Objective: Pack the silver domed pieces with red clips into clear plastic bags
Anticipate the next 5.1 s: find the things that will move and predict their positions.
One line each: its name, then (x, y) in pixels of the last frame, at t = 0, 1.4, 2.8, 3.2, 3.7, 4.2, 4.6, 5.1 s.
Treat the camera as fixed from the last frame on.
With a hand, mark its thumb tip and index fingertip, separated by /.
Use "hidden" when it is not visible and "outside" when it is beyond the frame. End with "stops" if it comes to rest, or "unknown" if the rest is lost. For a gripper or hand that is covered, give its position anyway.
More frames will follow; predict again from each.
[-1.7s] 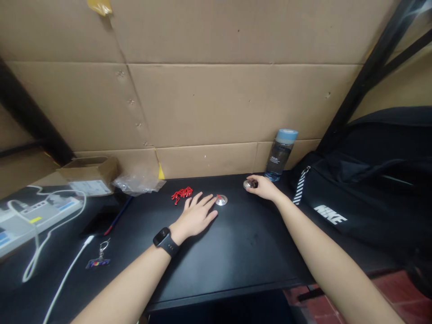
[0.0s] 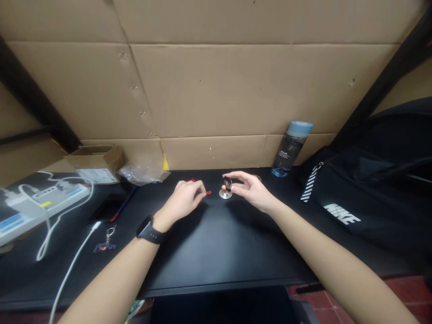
silver domed piece: (227, 184) (221, 191) (219, 191) (218, 193) (218, 194) (219, 192) (218, 191) (216, 190)
small red clip: (208, 193) (218, 194) (217, 192) hidden hidden hidden (216, 194) (216, 190)
left hand: (205, 194)/(204, 196) (215, 194)/(217, 194) (217, 193)/(217, 195) (216, 193)/(219, 196) (216, 195)/(218, 199) (216, 196)/(218, 198) (212, 186)/(215, 185) (220, 197)/(216, 182)
right hand: (232, 188)/(227, 176) (223, 201)/(220, 186) (220, 205)/(219, 186) (220, 203)/(217, 185) (220, 205)/(216, 185) (217, 202)/(219, 187) (220, 205)/(221, 181) (226, 192)/(223, 188)

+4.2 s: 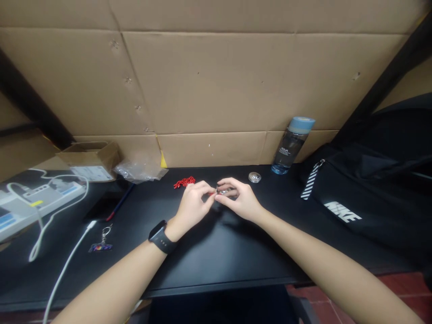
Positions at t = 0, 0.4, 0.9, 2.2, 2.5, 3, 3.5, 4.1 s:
silver domed piece: (218, 191) (217, 190) (215, 188) (237, 192) (238, 192) (236, 194) stops
small red clip: hidden (215, 193) (215, 188) hidden (240, 189) hidden hidden hidden
clear plastic bag: hidden hidden hidden hidden hidden hidden (144, 170) (155, 160)
bunch of clear plastic bags: hidden hidden hidden hidden hidden hidden (141, 171) (152, 163)
left hand: (215, 194)/(217, 197) (211, 184)/(214, 183) (219, 195)/(215, 180) (221, 209)/(225, 203) (221, 213)/(226, 209) (170, 172)/(173, 169) (151, 173)/(151, 168) (147, 163)/(151, 160)
right hand: (216, 200)/(218, 185) (219, 203)/(220, 179) (225, 190)/(222, 186) (241, 188)/(244, 189) (242, 188)/(244, 190) (240, 189)/(237, 187) stops

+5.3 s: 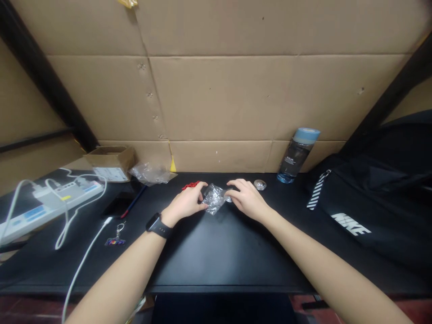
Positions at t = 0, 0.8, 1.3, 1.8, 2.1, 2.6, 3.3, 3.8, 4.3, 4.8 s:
clear plastic bag: (215, 197) (227, 188) (229, 181) (236, 180) (236, 179) (236, 177) (235, 179) (235, 179) (234, 180) (230, 183)
bunch of clear plastic bags: (214, 200) (227, 203) (227, 196) (227, 207) (233, 203) (197, 171) (173, 178) (175, 176) (169, 174) hidden
left hand: (207, 206)/(209, 188) (230, 217)/(224, 201) (223, 202)/(223, 204) (220, 221)/(225, 203) (225, 213)/(224, 214) (192, 182)/(195, 182) (175, 184)/(171, 176) (179, 181)/(175, 171) (173, 179)/(165, 167) (170, 183)/(161, 173)
right hand: (232, 196)/(226, 196) (239, 188)/(235, 189) (241, 187)/(237, 187) (247, 185)/(242, 184) (247, 184)/(243, 183) (249, 182)/(247, 182) (248, 182)/(245, 183) (247, 184)/(244, 183) (248, 183)/(244, 183) (244, 187)/(241, 187)

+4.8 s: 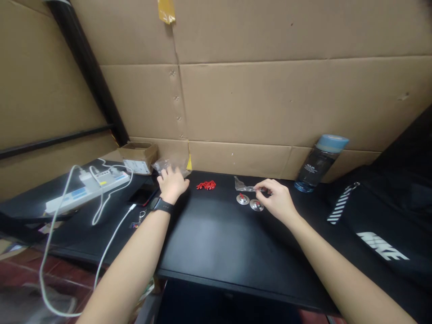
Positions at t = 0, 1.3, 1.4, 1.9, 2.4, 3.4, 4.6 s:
silver domed piece with red clip: (242, 199) (242, 199) (242, 199) (244, 200) (237, 199) (239, 191) (237, 191)
silver domed piece: (257, 205) (257, 205) (257, 205) (255, 206) (254, 205) (242, 188) (239, 191)
small red clip: (258, 203) (258, 203) (258, 203) (257, 203) (257, 202) (250, 193) hidden
clear plastic bag: (244, 185) (220, 219) (219, 223) (230, 237) stops
left hand: (187, 180)/(178, 170) (213, 207)/(224, 205) (215, 208)/(224, 212) (237, 204)/(247, 203) (238, 197)/(239, 200) (242, 189)/(243, 193) (238, 188)/(239, 192)
right hand: (258, 190)/(255, 191) (243, 238)/(232, 234) (247, 250)/(232, 243) (259, 204)/(257, 198) (258, 203)/(257, 204) (247, 194)/(244, 192) (247, 196)/(239, 187)

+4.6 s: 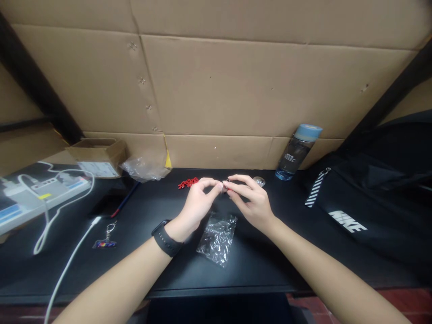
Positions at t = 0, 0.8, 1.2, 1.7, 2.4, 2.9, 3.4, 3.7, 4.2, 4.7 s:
silver domed piece with red clip: (222, 187) (226, 193) (231, 197) (234, 201) (231, 207) (229, 208) (233, 207) (231, 207) (227, 207) (223, 210)
silver domed piece: (225, 187) (229, 193) (235, 197) (237, 201) (234, 206) (232, 208) (236, 205) (234, 205) (230, 205) (226, 209)
small red clip: hidden (235, 191) (239, 194) (241, 197) (238, 203) (237, 204) hidden hidden hidden hidden
clear plastic bag: (217, 238) (217, 238) (217, 238) (219, 235) (216, 222) stops
left hand: (224, 184)/(225, 188) (220, 187)/(222, 186) (217, 227)/(210, 219) (217, 243)/(226, 221) (211, 226)/(225, 209) (209, 227)/(224, 207) (209, 227)/(225, 210) (209, 228)/(226, 212) (209, 229)/(225, 211) (214, 225)/(223, 207)
right hand: (233, 192)/(224, 184) (231, 202)/(224, 187) (237, 206)/(228, 193) (238, 208)/(231, 197) (235, 215)/(226, 204) (233, 217)/(228, 207) (232, 218)/(227, 206) (233, 215)/(229, 205) (232, 214)/(225, 206) (229, 214)/(223, 204)

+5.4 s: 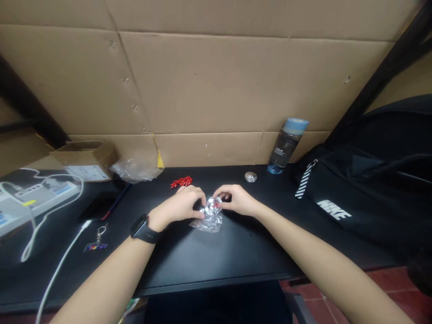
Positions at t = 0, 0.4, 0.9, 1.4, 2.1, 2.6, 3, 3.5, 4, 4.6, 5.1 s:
silver domed piece with red clip: (213, 206) (213, 209) (208, 215) (211, 211) (211, 216) (210, 220) (209, 220) (207, 218) (208, 207) stops
silver domed piece: (215, 205) (214, 208) (209, 215) (212, 211) (213, 216) (212, 220) (211, 220) (209, 218) (210, 207) stops
small red clip: (217, 206) (216, 210) (210, 218) (211, 214) (210, 218) (211, 215) (209, 218) (210, 217) (212, 205) stops
clear plastic bag: (208, 216) (207, 220) (205, 228) (206, 226) (203, 229) (203, 229) (199, 233) (200, 229) (207, 214) stops
left hand: (204, 217)/(204, 207) (204, 218)/(204, 209) (203, 219)/(206, 208) (205, 219)/(206, 211) (205, 218)/(206, 214) (204, 216)/(203, 217) (205, 213)/(203, 215) (204, 206)/(205, 206) (203, 196)/(202, 199) (207, 199)/(207, 201) (205, 199)/(206, 200)
right hand: (217, 207)/(214, 201) (214, 208)/(211, 201) (212, 215)/(207, 211) (213, 206)/(211, 206) (213, 214)/(208, 204) (213, 218)/(210, 212) (213, 214)/(206, 209) (216, 210)/(205, 203) (223, 200)/(214, 200) (220, 202)/(216, 202) (219, 203)/(214, 202)

